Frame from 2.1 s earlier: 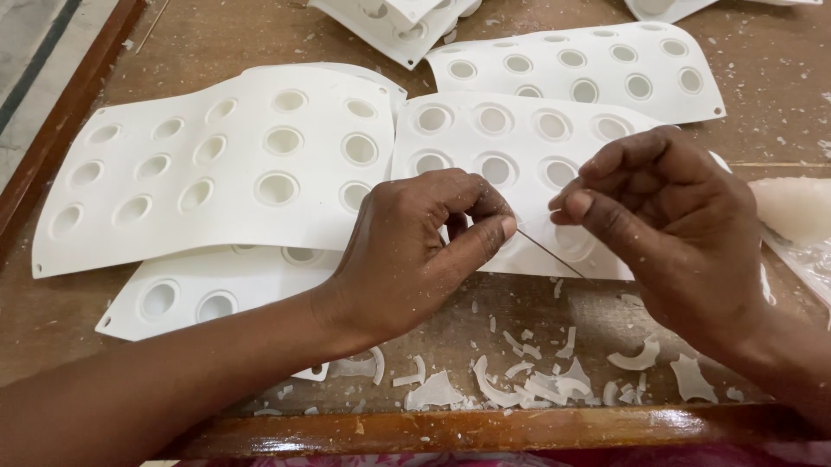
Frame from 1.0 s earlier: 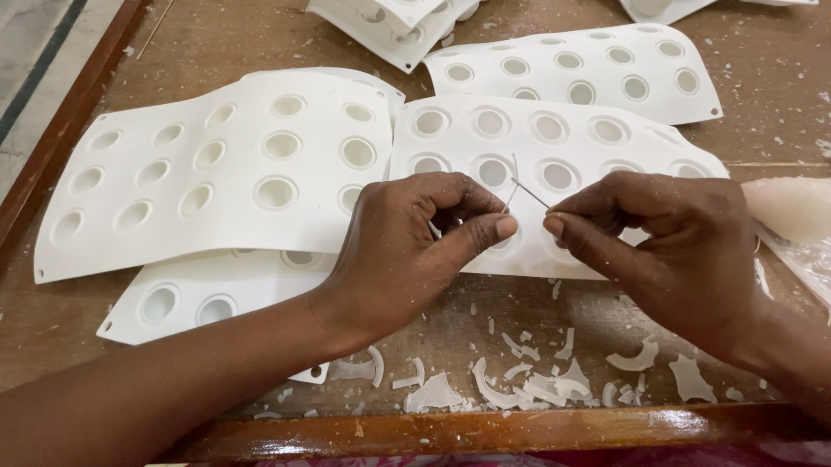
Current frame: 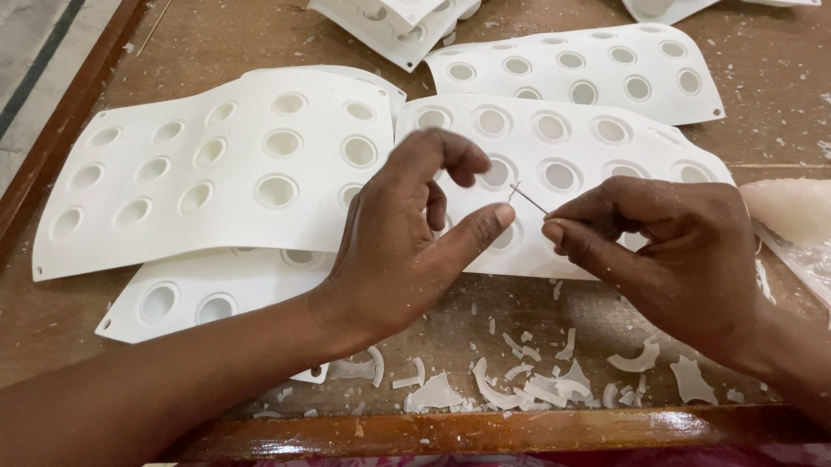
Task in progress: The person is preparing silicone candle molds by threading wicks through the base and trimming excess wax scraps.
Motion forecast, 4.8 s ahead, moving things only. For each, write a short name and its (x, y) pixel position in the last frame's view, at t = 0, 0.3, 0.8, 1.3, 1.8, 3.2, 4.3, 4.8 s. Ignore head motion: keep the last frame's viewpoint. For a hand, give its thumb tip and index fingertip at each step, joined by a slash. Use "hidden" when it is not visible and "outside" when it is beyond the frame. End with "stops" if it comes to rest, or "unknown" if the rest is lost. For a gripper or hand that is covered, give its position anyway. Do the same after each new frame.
white silicone candle mold: (560, 175) (560, 175) (560, 175) (560, 175) (560, 175) (560, 175) (529, 169) (531, 175)
long metal needle: (551, 217) (541, 224) (557, 222) (558, 220) (601, 204) (603, 262) hidden hidden
short white wick thread: (514, 191) (514, 194) (513, 199) (511, 205) (514, 213) hidden hidden hidden
left hand: (506, 218)/(488, 193) (496, 175)/(489, 195) (498, 209)/(503, 193) (501, 214)/(498, 206) (514, 226)/(501, 224) (548, 279)/(539, 261) (474, 211)/(520, 182) (516, 224)/(526, 192)
right hand: (558, 227)/(563, 230) (548, 238)/(550, 233) (553, 231)/(558, 226) (557, 228)/(560, 222) (603, 233)/(598, 207) (664, 280)/(629, 239) (584, 180)/(563, 188) (597, 170)/(588, 176)

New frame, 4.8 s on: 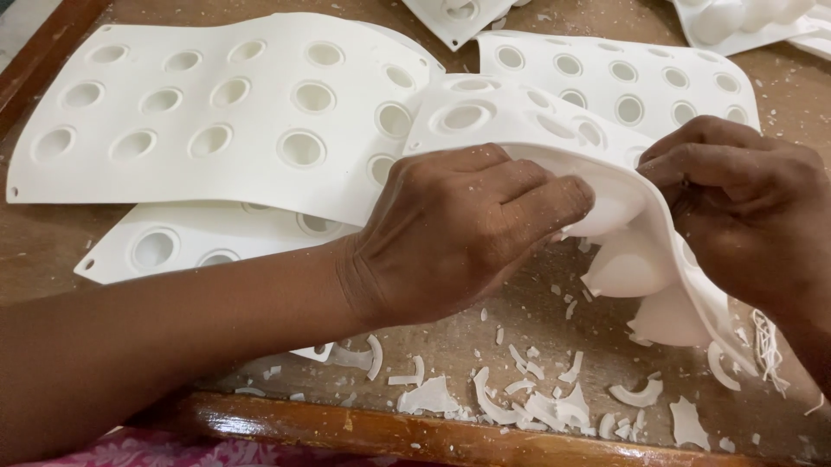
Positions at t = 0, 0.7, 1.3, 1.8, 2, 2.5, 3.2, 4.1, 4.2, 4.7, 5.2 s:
white silicone candle mold: (584, 175) (595, 200) (598, 200) (604, 199) (604, 200) (624, 186) (648, 180) (644, 184) (642, 186) (658, 188) (662, 211)
left hand: (570, 223)/(591, 189) (604, 168)/(574, 170) (629, 121)/(629, 119) (631, 121)/(630, 116) (638, 115)/(640, 109) (609, 213)/(604, 195) (609, 220)/(637, 184) (606, 212)/(635, 179) (605, 209)/(634, 174) (630, 233)/(645, 224) (645, 254)/(644, 262)
right hand: (648, 185)/(637, 189) (639, 206)/(626, 206) (622, 201)/(607, 189) (616, 202)/(603, 181) (620, 211)/(607, 188) (642, 189)/(619, 191) (654, 167)/(617, 170) (647, 194)/(629, 174) (644, 196)/(625, 176) (632, 198)/(627, 192) (627, 231)/(616, 223)

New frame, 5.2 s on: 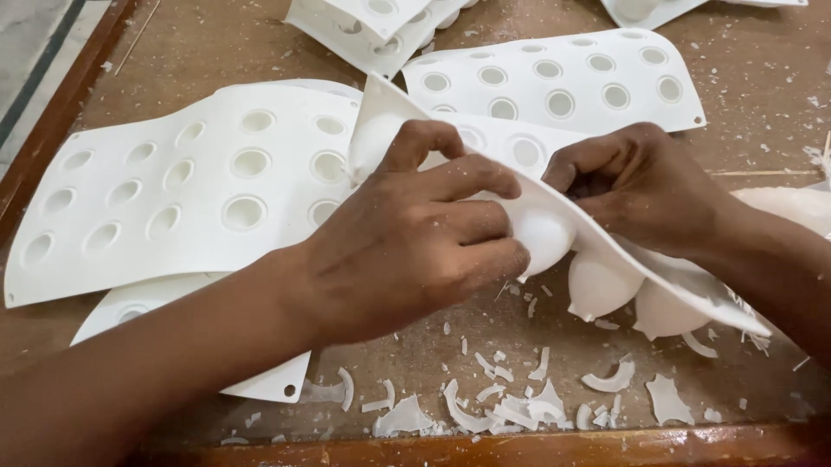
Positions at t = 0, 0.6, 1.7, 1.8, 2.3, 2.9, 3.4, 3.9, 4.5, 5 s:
white silicone candle mold: (558, 201) (532, 212) (525, 206) (524, 207) (521, 207) (521, 209) (523, 211) (524, 215) (517, 208) (515, 199)
long metal needle: hidden hidden (472, 329) (463, 334) (454, 335) (441, 347) (428, 342) (436, 347) (455, 316) (466, 297)
left hand: (530, 250)/(530, 258) (499, 309)/(470, 322) (441, 351)/(434, 368) (430, 357)/(418, 372) (407, 374)/(374, 362) (375, 393)/(344, 375) (364, 391)/(317, 397) (404, 375)/(351, 388) (455, 332)/(437, 315) (460, 313)/(459, 305)
right hand: (550, 221)/(538, 216) (545, 229)/(550, 234) (580, 268)/(606, 258) (580, 264)/(607, 259) (577, 263)/(602, 255) (583, 268)/(604, 260) (556, 297)/(543, 248) (532, 346)/(468, 305) (541, 319)/(487, 277) (534, 291)/(485, 258)

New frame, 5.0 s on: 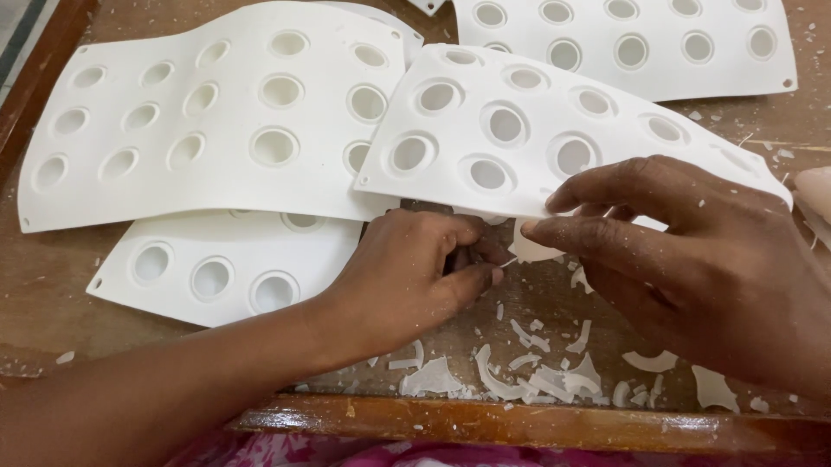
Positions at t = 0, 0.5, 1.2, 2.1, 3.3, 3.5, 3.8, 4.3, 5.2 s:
white silicone candle mold: (575, 157) (576, 155) (580, 159) (588, 171) (604, 172) (606, 173) (604, 174) (595, 171) (606, 164)
long metal needle: (503, 265) (502, 264) hidden (493, 292) (491, 289) (494, 289) (492, 289) (483, 290) (491, 275)
left hand: (495, 281)/(492, 272) (485, 269)/(487, 269) (477, 288)/(442, 297) (475, 311)/(483, 285) (470, 310)/(476, 280) (476, 309)/(479, 278) (476, 309)/(479, 278) (473, 304)/(476, 283) (472, 291)/(463, 269)
right hand: (584, 265)/(535, 224) (580, 268)/(537, 229) (566, 284)/(529, 275) (571, 253)/(554, 226) (622, 234)/(604, 222) (722, 135)/(696, 131) (595, 256)/(580, 240) (559, 252)/(556, 246) (584, 327)/(582, 230)

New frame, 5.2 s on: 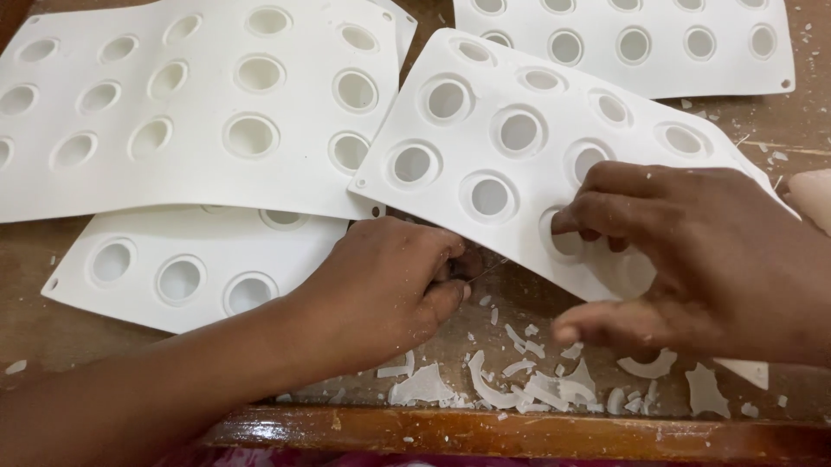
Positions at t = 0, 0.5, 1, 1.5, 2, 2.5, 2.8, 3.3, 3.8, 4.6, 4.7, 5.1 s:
white silicone candle mold: (591, 166) (588, 160) (586, 158) (585, 154) (588, 153) (590, 156) (591, 153) (559, 181) (564, 217) (561, 198) stops
left hand: (457, 294)/(448, 271) (454, 288)/(456, 279) (449, 299)/(445, 295) (457, 273)/(416, 291) (436, 298)/(407, 293) (421, 325)/(359, 326) (430, 350)/(346, 335) (537, 284)/(515, 270) (511, 313)/(495, 292) (492, 286)/(471, 279) (490, 294)/(475, 280) (484, 309)/(467, 298)
right hand: (569, 330)/(566, 232) (585, 298)/(541, 274) (591, 296)/(550, 261) (594, 289)/(535, 251) (578, 286)/(534, 237) (578, 296)/(532, 240) (577, 300)/(530, 258) (585, 232)/(562, 220) (596, 311)/(559, 288) (535, 258)/(524, 236) (528, 267)/(529, 240) (541, 271)/(538, 256)

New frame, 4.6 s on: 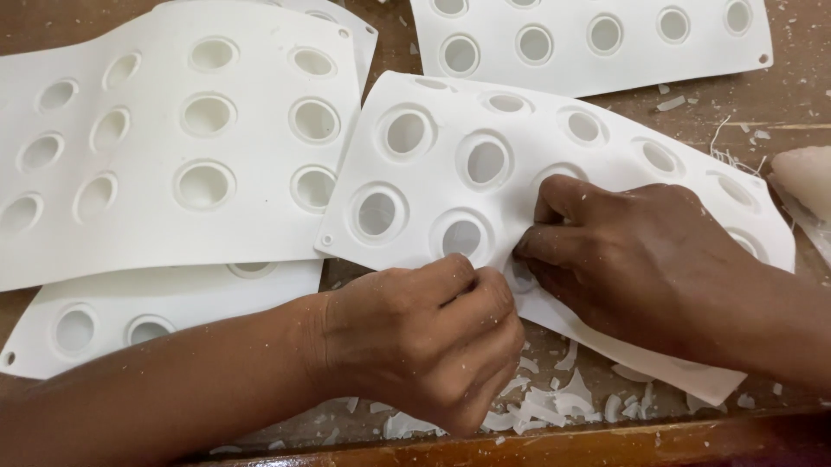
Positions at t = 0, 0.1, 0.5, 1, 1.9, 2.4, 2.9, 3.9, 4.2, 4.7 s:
white silicone candle mold: (558, 208) (560, 205) (563, 205) (573, 205) (593, 226) (609, 238) (610, 243) (603, 250) (612, 254) (611, 253)
long metal needle: hidden hidden hidden hidden (479, 360) (502, 340) (497, 343) (488, 349) (495, 351) (495, 349)
left hand: (492, 316)/(468, 310) (490, 324)/(473, 312) (486, 340)/(466, 332) (520, 318)/(519, 318) (524, 308)/(525, 265) (522, 280)/(529, 251) (523, 288)/(519, 283) (510, 286)/(518, 273) (526, 284)/(528, 268) (518, 303)/(529, 296)
right hand: (535, 272)/(522, 249) (529, 280)/(528, 250) (543, 285)/(539, 268) (562, 293)/(545, 269) (582, 314)/(573, 273) (585, 321)/(588, 273) (591, 312)/(588, 276) (585, 337)/(576, 294) (593, 338)/(578, 278) (562, 320)/(575, 291)

